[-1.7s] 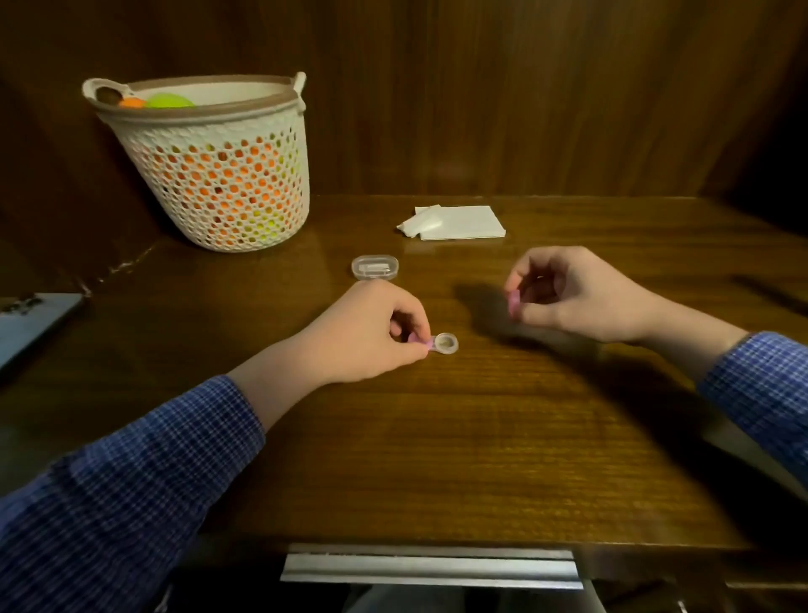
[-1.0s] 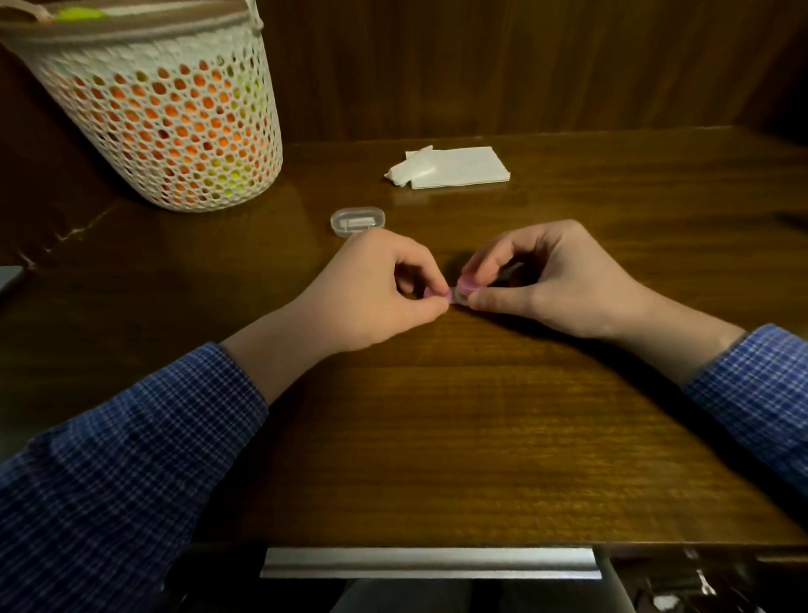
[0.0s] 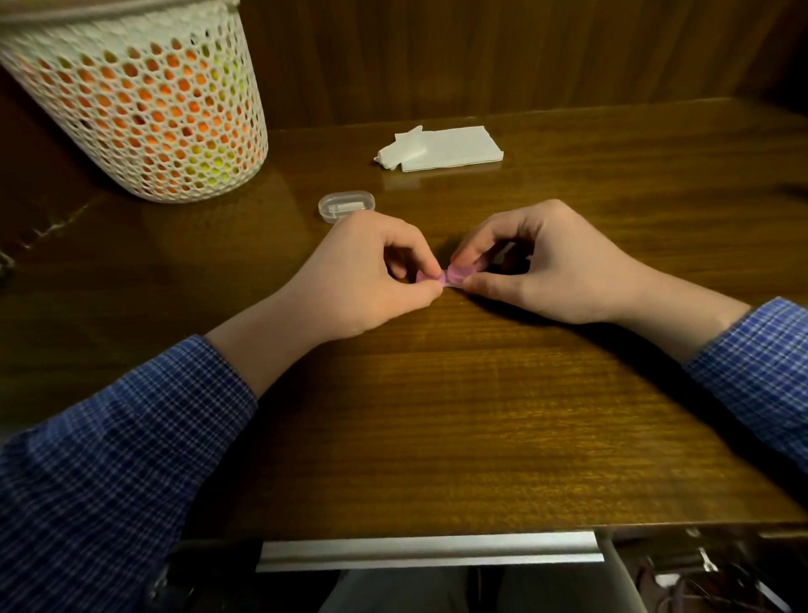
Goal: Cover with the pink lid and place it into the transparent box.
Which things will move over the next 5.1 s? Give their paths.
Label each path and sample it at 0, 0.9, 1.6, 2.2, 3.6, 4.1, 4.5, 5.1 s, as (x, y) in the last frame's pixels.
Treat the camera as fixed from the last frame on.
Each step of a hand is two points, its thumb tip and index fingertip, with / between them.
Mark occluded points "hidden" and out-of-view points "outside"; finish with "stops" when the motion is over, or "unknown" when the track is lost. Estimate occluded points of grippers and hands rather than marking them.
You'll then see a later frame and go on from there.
right hand: (462, 281)/(452, 268) (468, 285)/(455, 270) (469, 287)/(453, 271) (467, 285)/(449, 274) (452, 289)/(458, 284) stops

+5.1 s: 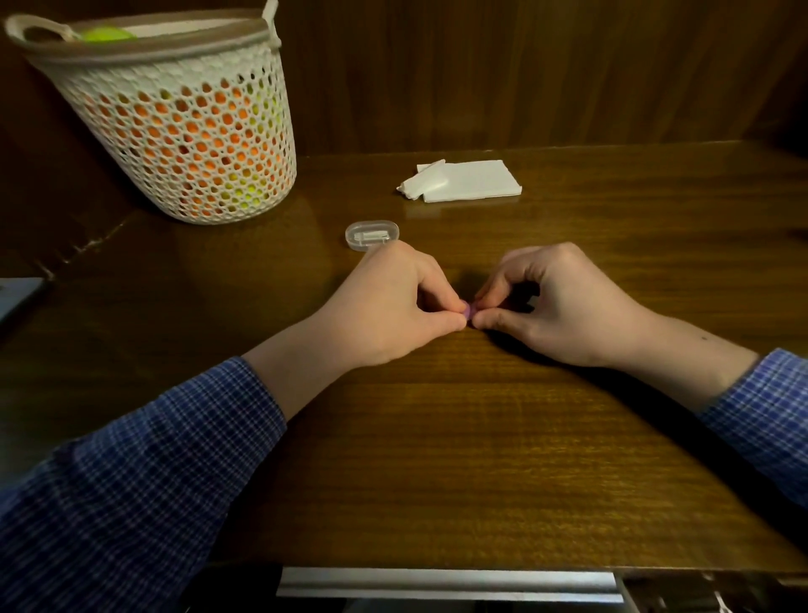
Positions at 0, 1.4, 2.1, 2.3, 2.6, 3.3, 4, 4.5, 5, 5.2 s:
pink round lid: (478, 310) (483, 308) (483, 308) (483, 308) (483, 308) (483, 308) (485, 309) (481, 275) (444, 284) (441, 284)
pink contact lens case: (468, 313) (468, 311) (468, 311) (468, 311) (468, 311) (468, 311) (471, 312) (468, 276) (431, 287) (429, 286)
transparent hinged box: (372, 235) (402, 237) (409, 238) (410, 238) (410, 237) (436, 248) (432, 272) (420, 268) (426, 279) (427, 279)
left hand: (466, 313)/(474, 305) (410, 237)/(402, 232) (414, 240)/(413, 235) (416, 240)/(414, 235) (415, 238)/(413, 230) (423, 276)/(424, 208) (429, 304)/(429, 226) (423, 308)/(426, 226) (421, 310)/(427, 234) (423, 310)/(429, 238)
right hand: (475, 321)/(478, 318) (405, 229)/(400, 230) (408, 232)/(406, 238) (410, 231)/(408, 241) (410, 231)/(411, 242) (453, 185)/(450, 206) (481, 322)/(470, 306) (485, 278)/(470, 268) (446, 289)/(431, 278) (447, 287)/(433, 279)

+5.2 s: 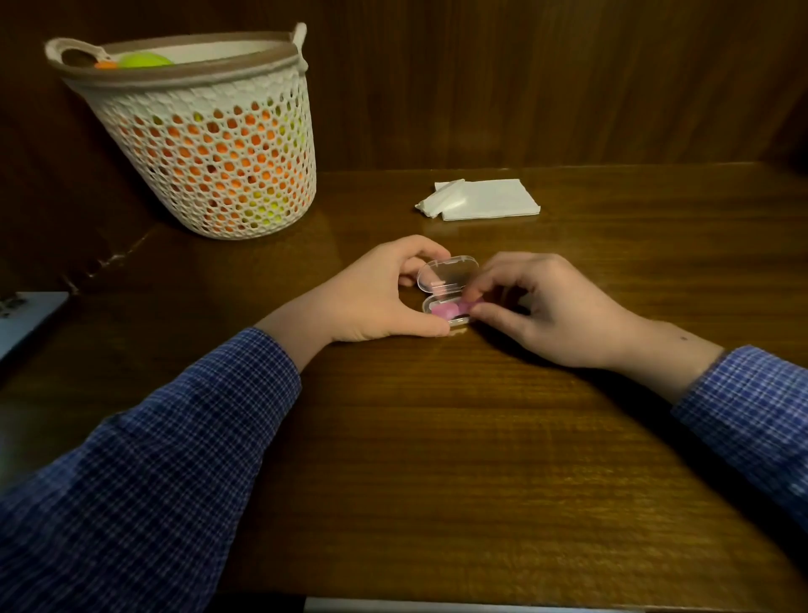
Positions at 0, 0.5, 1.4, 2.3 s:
pink round lid: (466, 306) (464, 307) (469, 304) (482, 286)
pink contact lens case: (454, 308) (452, 308) (457, 306) (469, 288)
transparent hinged box: (451, 300) (451, 300) (457, 304) (469, 287)
left hand: (447, 331)/(452, 258) (449, 327)/(448, 270) (444, 301)/(457, 293) (454, 281)/(470, 277)
right hand: (473, 309)/(458, 301) (476, 312)/(460, 306) (476, 310)/(464, 300) (484, 298)/(473, 281)

